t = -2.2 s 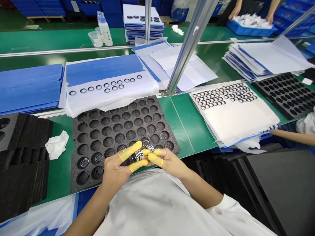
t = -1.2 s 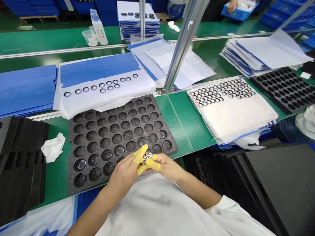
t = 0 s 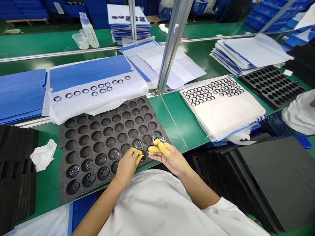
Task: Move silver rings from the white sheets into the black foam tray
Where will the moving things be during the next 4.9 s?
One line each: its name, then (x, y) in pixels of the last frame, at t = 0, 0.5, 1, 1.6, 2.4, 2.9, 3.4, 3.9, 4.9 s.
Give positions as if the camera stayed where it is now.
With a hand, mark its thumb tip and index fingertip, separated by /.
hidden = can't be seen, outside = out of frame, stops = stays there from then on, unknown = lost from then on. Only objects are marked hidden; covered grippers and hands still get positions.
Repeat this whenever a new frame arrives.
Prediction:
stack of silver rings: (160, 141) (158, 142) (147, 148) (139, 159) (139, 168) (139, 165) (138, 170) (135, 169) (134, 170)
left hand: (138, 154)/(140, 155) (139, 156)/(143, 153) (130, 159)/(134, 146) (133, 173)/(131, 154) (134, 178)/(132, 160) (131, 176)/(128, 156) (134, 182)/(128, 161) (138, 181)/(135, 156) (135, 176)/(136, 158)
right hand: (159, 141)/(152, 144) (156, 144)/(150, 147) (147, 150)/(138, 157) (136, 169)/(126, 171) (138, 180)/(120, 185) (133, 178)/(118, 178) (132, 188)/(120, 189) (128, 181)/(128, 185) (130, 178)/(133, 190)

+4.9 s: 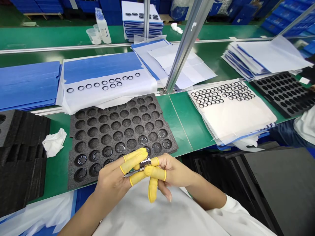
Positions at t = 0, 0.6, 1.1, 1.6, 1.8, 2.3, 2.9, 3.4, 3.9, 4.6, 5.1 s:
stack of silver rings: (145, 163) (144, 163) (142, 159) (144, 156) (140, 158) (150, 151) (152, 151) (150, 152) (143, 156) (144, 162) (145, 163)
left hand: (145, 169)/(149, 152) (144, 169)/(141, 153) (143, 166)/(140, 147) (138, 167)/(137, 157) (138, 164)/(135, 149) (145, 166)/(144, 148) (150, 172)/(150, 150) (149, 172)/(149, 152) (144, 164)/(135, 147) (144, 171)/(141, 153) (139, 170)/(134, 159)
right hand: (142, 170)/(142, 183) (145, 167)/(128, 174) (145, 164)/(145, 176) (141, 159)/(142, 171) (141, 160)/(141, 173) (168, 142)/(157, 154) (166, 143)/(157, 160) (161, 144)/(152, 159) (148, 155)/(141, 160) (142, 171)/(138, 177) (143, 176)/(135, 177)

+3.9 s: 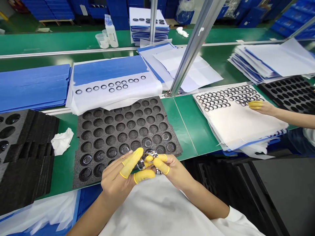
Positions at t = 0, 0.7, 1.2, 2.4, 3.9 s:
stack of silver rings: (148, 159) (149, 166) (150, 168) (154, 152) (146, 161)
left hand: (149, 168)/(141, 151) (149, 175)/(147, 157) (143, 174)/(140, 163) (142, 168)/(141, 160) (146, 171)/(141, 153)
right hand: (153, 159)/(145, 164) (147, 175)/(142, 181) (149, 181)/(140, 181) (159, 149)/(147, 148) (142, 174)/(132, 170)

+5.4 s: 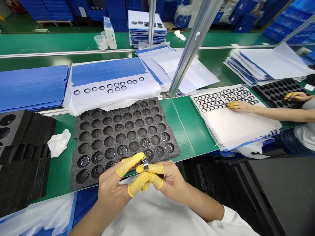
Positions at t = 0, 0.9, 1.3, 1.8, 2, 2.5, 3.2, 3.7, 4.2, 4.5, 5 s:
stack of silver rings: (145, 164) (147, 159) (147, 157) (145, 155) (145, 164) (144, 162) (144, 163) (146, 161) (145, 164) (146, 154) (142, 150)
left hand: (145, 175)/(140, 155) (135, 167)/(138, 163) (139, 171)/(141, 167) (133, 166)/(136, 160) (136, 164)/(139, 156) (141, 171)/(138, 151) (143, 172)/(139, 152) (142, 171)/(137, 153) (134, 166)/(140, 159) (133, 165)/(133, 160) (112, 152)/(118, 153)
right hand: (146, 178)/(132, 174) (153, 160)/(140, 156) (152, 155)/(139, 152) (148, 159)/(136, 164) (144, 171)/(133, 173) (145, 174)/(133, 170) (150, 168)/(134, 169) (147, 168)/(137, 170) (148, 166)/(138, 165) (151, 155)/(145, 160) (145, 150)/(151, 164)

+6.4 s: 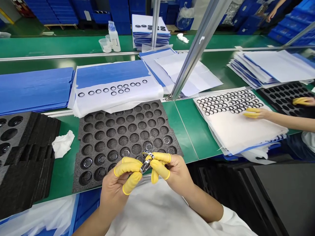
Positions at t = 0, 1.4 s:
left hand: (140, 173)/(140, 171) (142, 173)/(137, 162)
right hand: (149, 162)/(139, 160) (146, 159)/(151, 175)

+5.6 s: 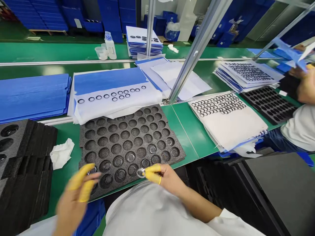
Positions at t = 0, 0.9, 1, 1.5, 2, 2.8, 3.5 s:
stack of silver rings: (141, 172) (178, 165) (178, 166) hidden hidden (172, 161) (179, 158)
left hand: (112, 173)/(114, 162) (141, 158)/(143, 159) (145, 159)/(146, 156) (176, 169)/(172, 168) (178, 171)/(173, 167) (174, 167)/(169, 166) (174, 165)/(172, 158)
right hand: (143, 174)/(145, 178) (178, 147)/(172, 147) (181, 146)/(173, 146) (172, 149)/(165, 148) (171, 145)/(165, 142) (180, 162)/(169, 161) (190, 160)/(180, 158)

